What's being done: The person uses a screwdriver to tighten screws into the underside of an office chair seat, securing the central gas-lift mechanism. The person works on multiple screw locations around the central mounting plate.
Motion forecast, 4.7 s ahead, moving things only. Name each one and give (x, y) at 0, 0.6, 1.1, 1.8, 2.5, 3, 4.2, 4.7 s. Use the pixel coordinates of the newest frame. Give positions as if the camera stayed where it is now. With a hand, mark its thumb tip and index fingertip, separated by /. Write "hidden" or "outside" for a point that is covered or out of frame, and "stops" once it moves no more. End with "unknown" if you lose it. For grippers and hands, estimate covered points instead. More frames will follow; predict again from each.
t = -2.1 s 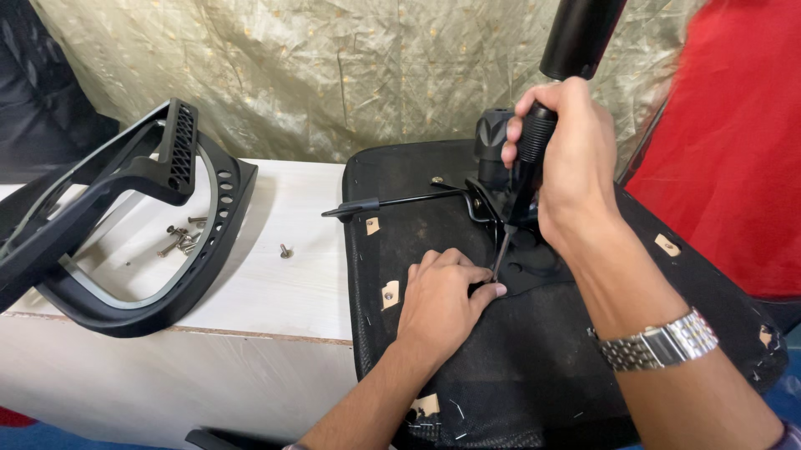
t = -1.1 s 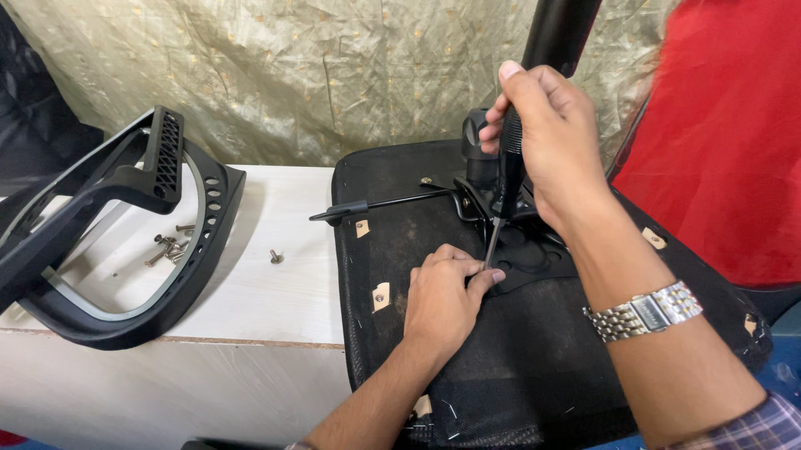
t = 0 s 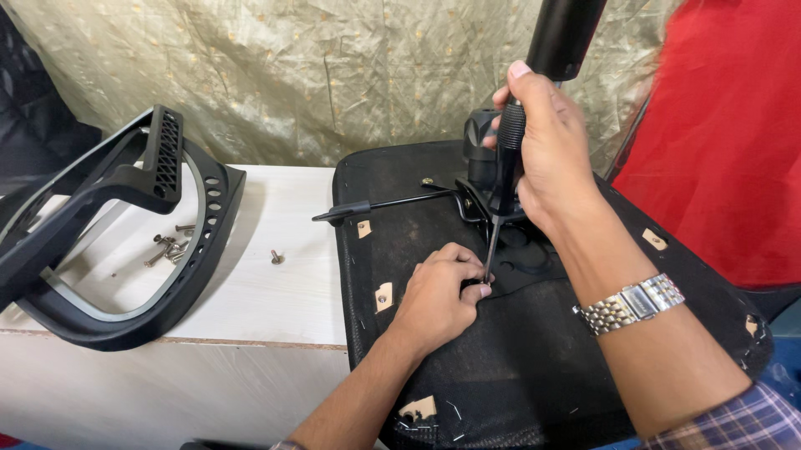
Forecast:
black-handled screwdriver: (506, 179) (499, 181) (529, 184) (515, 188) (513, 190) (523, 185) (517, 179) (513, 187)
left hand: (487, 292)/(488, 280) (490, 290)/(485, 280) (493, 291)/(486, 280) (502, 301)/(491, 282) (500, 295)/(490, 281) stops
right hand: (521, 68)/(504, 99) (524, 60)/(488, 94) (559, 53)/(557, 100) (501, 91)/(528, 91) (518, 68)/(506, 113) (529, 83)/(527, 102) (532, 71)/(527, 86) (525, 83)/(524, 126)

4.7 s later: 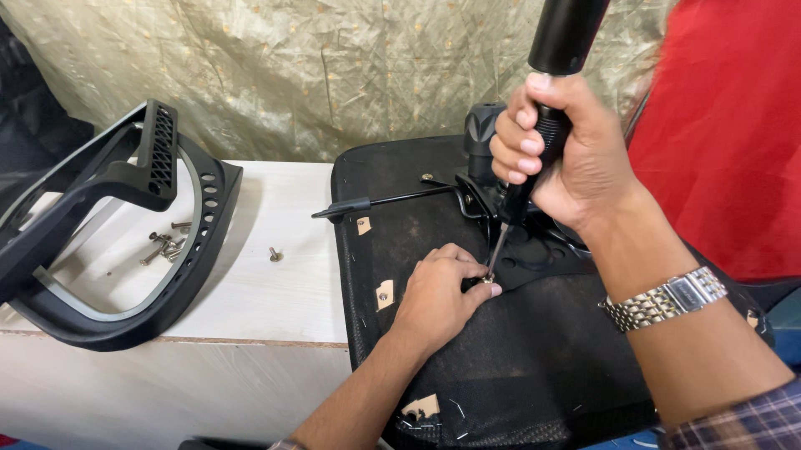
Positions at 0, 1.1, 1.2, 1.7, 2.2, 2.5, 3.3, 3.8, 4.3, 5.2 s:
black-handled screwdriver: (522, 183) (515, 178) (515, 176) (525, 179) (516, 175) (511, 176) (516, 178) (520, 174) (507, 175) (507, 176)
left hand: (497, 291)/(488, 275) (498, 288)/(488, 276) (497, 288)/(488, 276) (495, 287)/(489, 278) (499, 289)/(490, 278) (501, 289)/(489, 279) (500, 284)/(488, 274) (500, 284)/(489, 274) (498, 282)/(486, 275) (499, 239)/(503, 260)
right hand: (537, 76)/(534, 120) (546, 62)/(510, 103) (534, 58)/(506, 107) (551, 79)/(535, 105) (552, 53)/(520, 90) (517, 57)/(516, 86) (530, 73)/(511, 97) (548, 63)/(529, 80) (511, 58)/(514, 85) (534, 71)/(507, 79)

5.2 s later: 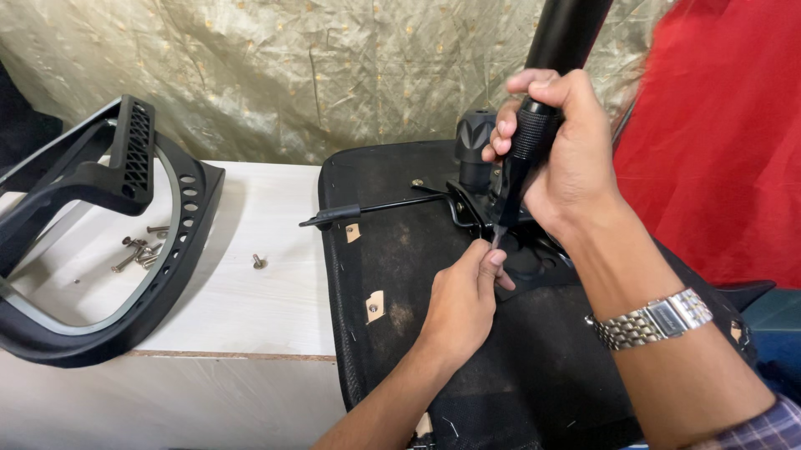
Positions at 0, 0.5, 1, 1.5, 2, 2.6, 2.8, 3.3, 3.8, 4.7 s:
left hand: (498, 248)/(501, 268) (500, 249)/(501, 273) (504, 254)/(505, 274) (501, 255)/(505, 267) (504, 255)/(504, 279) (497, 264)/(506, 272) (498, 267)/(507, 269) (499, 269)/(509, 260) (499, 270)/(508, 248) (500, 271)/(503, 249)
right hand: (545, 80)/(517, 87) (517, 58)/(515, 93) (534, 43)/(528, 85) (552, 42)/(521, 96) (547, 62)/(536, 99) (555, 54)/(539, 101) (514, 65)/(530, 123) (579, 41)/(518, 73) (558, 68)/(527, 90) (527, 69)/(529, 82)

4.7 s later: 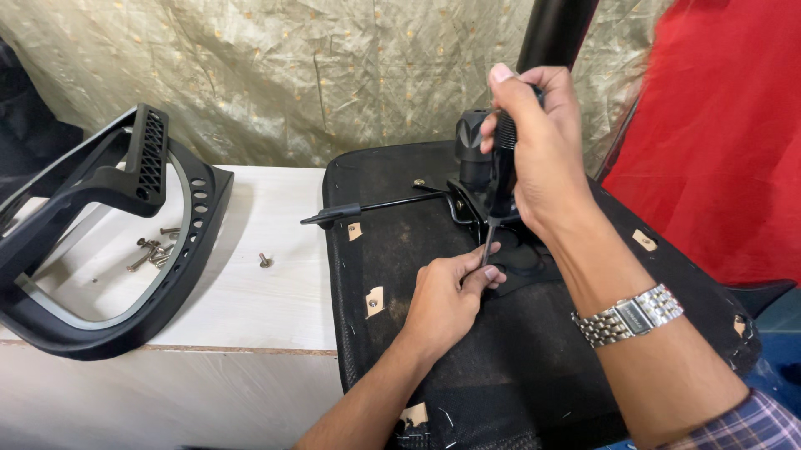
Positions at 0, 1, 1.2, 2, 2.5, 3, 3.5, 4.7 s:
left hand: (493, 267)/(497, 245) (487, 268)/(497, 265) (488, 269)/(495, 258) (486, 267)/(495, 267) (488, 269)/(495, 257) stops
right hand: (505, 67)/(511, 80) (521, 67)/(500, 83) (518, 59)/(507, 92) (530, 56)/(505, 88) (480, 60)/(492, 90) (502, 51)/(503, 94) (513, 34)/(509, 80) (513, 47)/(510, 78)

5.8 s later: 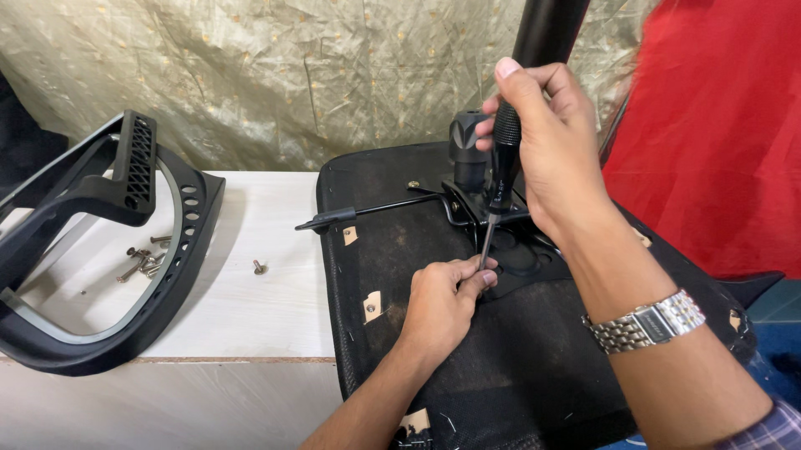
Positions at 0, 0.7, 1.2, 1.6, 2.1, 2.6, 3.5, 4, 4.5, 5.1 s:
right hand: (508, 65)/(507, 90) (533, 71)/(495, 86) (509, 80)/(502, 111) (536, 78)/(527, 83) (546, 76)/(511, 89) (526, 49)/(516, 97) (483, 47)/(491, 94) (502, 46)/(507, 81) (494, 63)/(496, 94) (515, 57)/(502, 93)

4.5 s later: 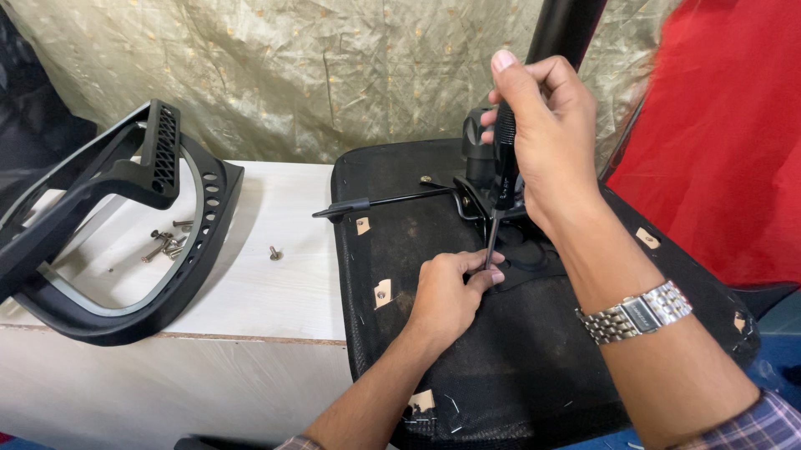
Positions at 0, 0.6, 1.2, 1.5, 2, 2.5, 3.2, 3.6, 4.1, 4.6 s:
black-handled screwdriver: (504, 177) (508, 177) (503, 178) (507, 179) (499, 180) (490, 183) (520, 183) (519, 182) stops
right hand: (503, 60)/(505, 90) (524, 55)/(511, 89) (498, 85)/(495, 80) (498, 78)/(497, 79) (488, 82)/(491, 84) (488, 102)/(496, 95) (537, 97)/(522, 82) (527, 101)/(539, 76) (548, 74)/(535, 89) (557, 88)/(526, 77)

